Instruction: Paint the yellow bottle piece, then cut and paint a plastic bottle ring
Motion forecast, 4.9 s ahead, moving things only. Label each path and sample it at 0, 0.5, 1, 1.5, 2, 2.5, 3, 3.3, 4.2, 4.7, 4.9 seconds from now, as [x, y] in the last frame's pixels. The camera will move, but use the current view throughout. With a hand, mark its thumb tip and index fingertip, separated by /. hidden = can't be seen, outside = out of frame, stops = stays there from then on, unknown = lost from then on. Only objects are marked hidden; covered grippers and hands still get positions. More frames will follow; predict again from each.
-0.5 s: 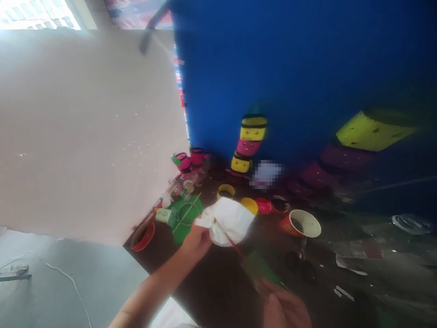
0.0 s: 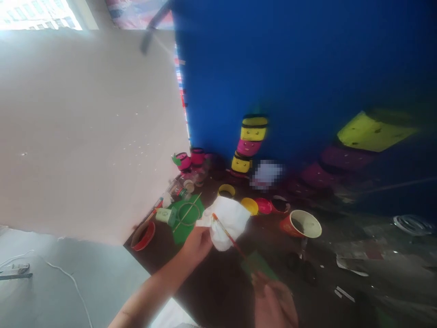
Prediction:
white paper tissue: [225, 221] [224, 218] [171, 192] [163, 206] [162, 211] stops
red-handled paintbrush: [240, 252] [234, 251] [253, 256] [288, 274] [314, 310] outside [328, 324] [306, 293] [304, 274] [288, 274] [278, 271]
left hand: [212, 221]/[213, 208] [213, 218]/[211, 208] [167, 201]/[166, 194] [181, 216]/[181, 213] [214, 229]/[214, 224] [209, 226]/[212, 222] [210, 229]/[213, 231] [208, 227]/[211, 228] [206, 225]/[209, 221] [286, 291]/[288, 284] [290, 292]/[289, 300]
right hand: [267, 283]/[266, 283] [256, 284]/[254, 282] [282, 291]/[284, 294] outside/[314, 317] outside outside outside outside [335, 325]/[320, 306] [315, 317]/[305, 303] [298, 311]/[291, 299]

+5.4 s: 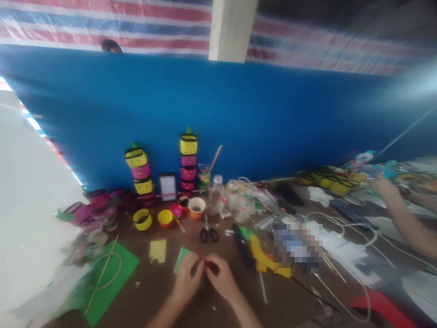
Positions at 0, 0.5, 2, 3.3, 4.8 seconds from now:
red-handled paintbrush: [193, 245] [198, 243] [196, 231] [186, 252] [186, 252]
left hand: [202, 262]/[204, 262] [202, 263]/[207, 257] [164, 197]/[169, 198] [193, 271]/[200, 277] [192, 268]/[199, 272]
right hand: [205, 264]/[202, 264] [207, 263]/[202, 261] [206, 259]/[204, 261] [251, 195]/[249, 191] unknown

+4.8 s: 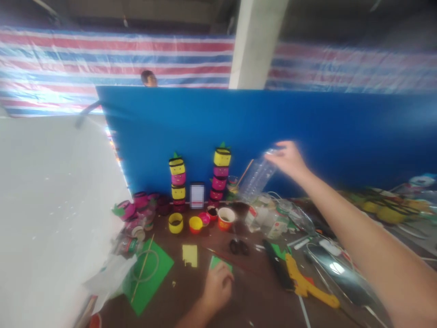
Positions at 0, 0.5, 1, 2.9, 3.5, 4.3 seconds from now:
clear unlabelled plastic bottle: hidden [247, 183] [246, 194] [251, 197] stops
plastic bottle with white and green label: [277, 226] [277, 226] [277, 226] [277, 226] [265, 231] [214, 237]
left hand: [225, 279]/[234, 284] [225, 279]/[233, 284] [226, 281]/[234, 283] [224, 276]/[232, 281] [243, 279]/[221, 242] [217, 259]/[206, 238]

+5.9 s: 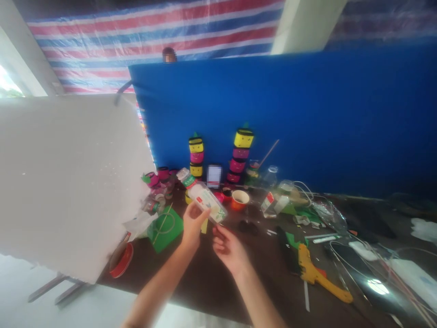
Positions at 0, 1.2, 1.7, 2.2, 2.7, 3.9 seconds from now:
plastic bottle with white and green label: [203, 198] [209, 200] [210, 202] [211, 206] stops
left hand: [209, 208]/[203, 201] [213, 211]/[206, 204] [216, 215]/[208, 207] [215, 217]/[209, 210] [216, 218]/[211, 211] [212, 216]/[210, 211]
right hand: [216, 224]/[217, 227] [229, 232]/[227, 235] [229, 231]/[227, 229] [227, 235]/[221, 234] [230, 239]/[223, 237] [228, 231]/[223, 236]

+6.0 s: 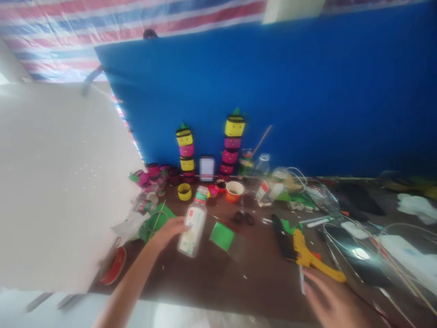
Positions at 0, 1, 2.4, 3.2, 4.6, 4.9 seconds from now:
plastic bottle with white and green label: [194, 224] [220, 232] [230, 224] stops
left hand: [190, 226]/[192, 223] [216, 226]/[213, 218] [212, 240]/[207, 218] stops
right hand: [284, 274]/[279, 267] [265, 234]/[263, 229] [211, 227]/[213, 231] [210, 233]/[205, 229] [211, 229]/[212, 231] [212, 231]/[210, 229]

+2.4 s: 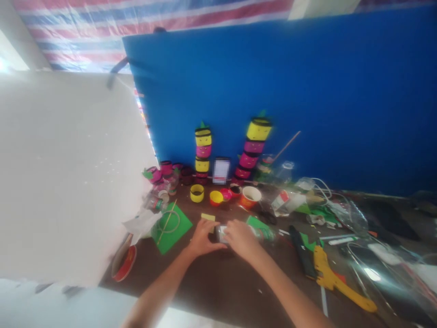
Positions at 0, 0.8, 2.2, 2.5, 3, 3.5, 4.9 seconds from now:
left hand: [226, 248]/[221, 224] [224, 245]/[221, 225] [225, 246]/[221, 225] [224, 246]/[220, 225] [220, 242]/[220, 225] [222, 243]/[220, 226] [224, 245]/[219, 226]
right hand: [225, 234]/[227, 239] [224, 240]/[219, 235] [226, 236]/[225, 239] [226, 238]/[224, 236] [211, 239]/[214, 233] [224, 238]/[222, 231] [225, 237]/[227, 240]

